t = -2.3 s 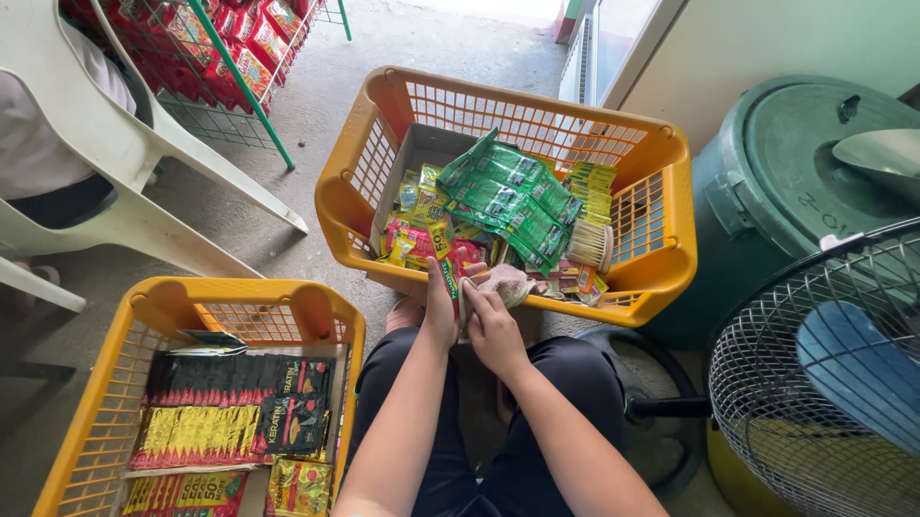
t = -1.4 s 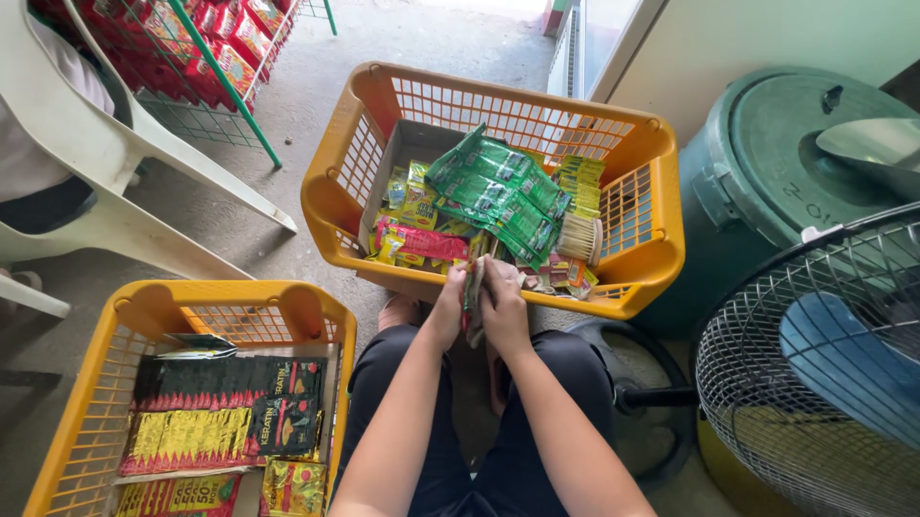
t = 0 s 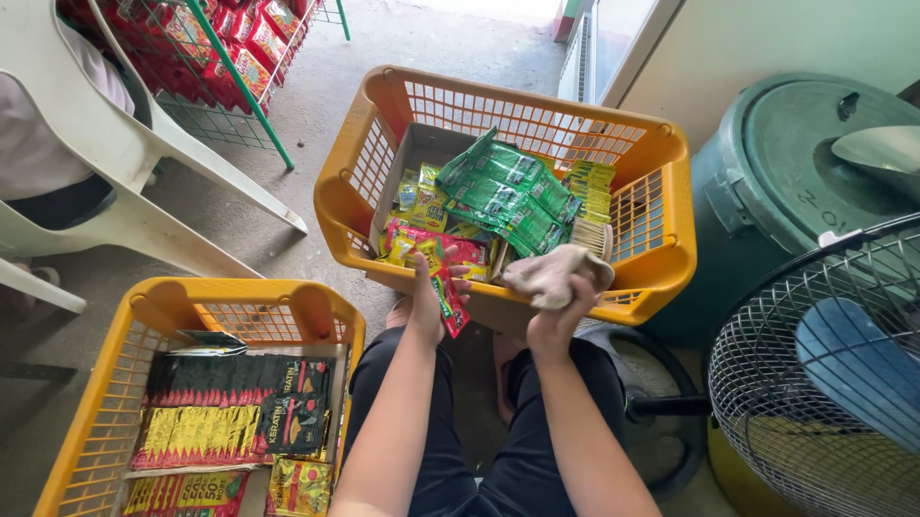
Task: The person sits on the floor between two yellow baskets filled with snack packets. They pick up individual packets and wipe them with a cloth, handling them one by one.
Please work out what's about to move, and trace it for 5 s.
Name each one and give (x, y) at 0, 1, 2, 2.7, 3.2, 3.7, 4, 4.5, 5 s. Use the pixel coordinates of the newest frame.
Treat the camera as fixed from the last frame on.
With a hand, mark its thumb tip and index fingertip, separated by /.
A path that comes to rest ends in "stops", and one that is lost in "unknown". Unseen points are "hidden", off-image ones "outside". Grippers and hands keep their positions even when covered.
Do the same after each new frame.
red and yellow sachet bundle: (446, 290) (449, 277) (451, 273) (428, 272) (456, 274) (448, 275) (436, 277) (430, 274) (446, 279)
beige wiping cloth: (555, 276) (500, 289) (501, 293) (493, 297) (499, 294) stops
left hand: (410, 254)/(451, 249) (426, 264)/(475, 259) (439, 262)/(466, 248) (415, 259)/(438, 246) (446, 267)/(466, 249) (438, 269)/(461, 251) (425, 265)/(453, 247) (422, 260)/(441, 241) (425, 264)/(456, 246)
right hand: (555, 287)/(575, 268) (453, 311)/(459, 269) (458, 312)/(457, 270) (443, 335)/(434, 297) (462, 313)/(459, 272) (459, 317)/(458, 276) (449, 338)/(446, 296) (443, 340)/(439, 298) (455, 311)/(458, 300)

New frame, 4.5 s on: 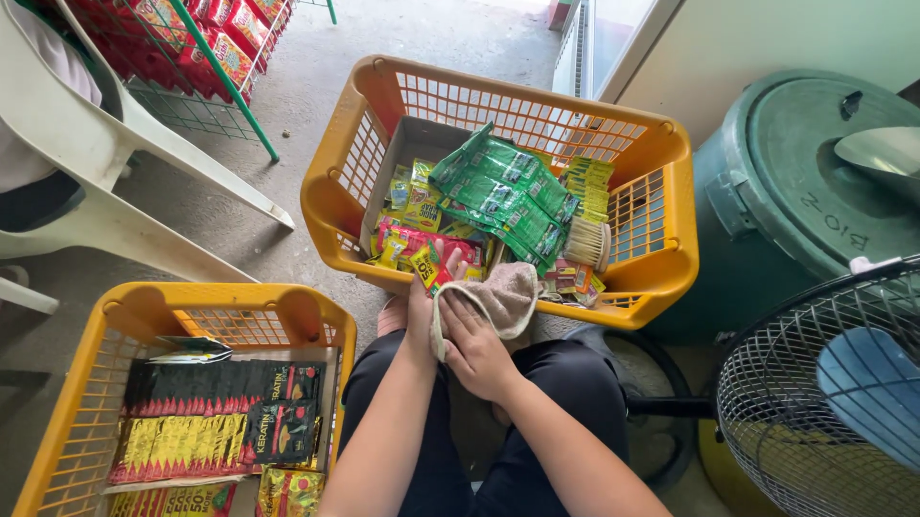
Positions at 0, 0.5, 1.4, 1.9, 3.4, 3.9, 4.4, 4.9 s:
red and yellow sachet bundle: (428, 276) (445, 281) (448, 282) (454, 277) (453, 290) (463, 291) (472, 308) (472, 310)
beige wiping cloth: (494, 300) (498, 295) (508, 296) (513, 295) stops
left hand: (420, 261)/(440, 241) (423, 266)/(455, 247) (430, 272)/(465, 250) (437, 269)/(471, 249) (416, 260)/(460, 245) (433, 263)/(487, 260) (473, 271)/(502, 270) (470, 276)/(490, 285)
right hand: (442, 345)/(438, 302) (455, 315)/(458, 304) (450, 320)/(459, 275) (467, 300)/(472, 265) (461, 304)/(466, 296) (463, 299)/(467, 294) (476, 296)/(481, 293) (474, 291)/(482, 288)

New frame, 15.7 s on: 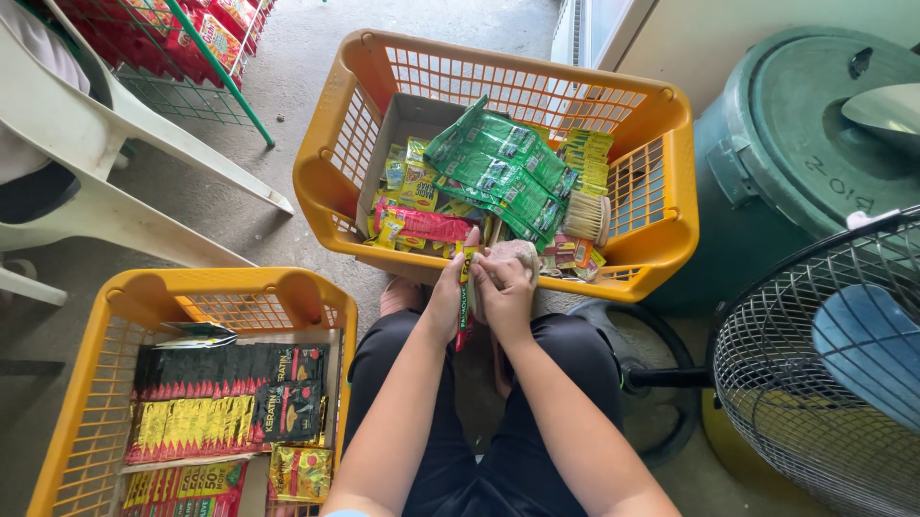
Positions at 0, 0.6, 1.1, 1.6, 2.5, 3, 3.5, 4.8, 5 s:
left hand: (460, 253)/(472, 228) (457, 250)/(477, 232) (474, 253)/(487, 247) (474, 257)/(485, 251) (469, 254)/(486, 248) (456, 249)/(481, 244) (444, 246)/(468, 236) stops
right hand: (470, 267)/(478, 256) (475, 261)/(483, 248) (484, 255)/(494, 244) (486, 254)/(495, 243) (484, 252)/(494, 241) (480, 257)/(488, 251) (452, 281)/(454, 269) (471, 263)/(478, 254) (473, 264)/(477, 257)

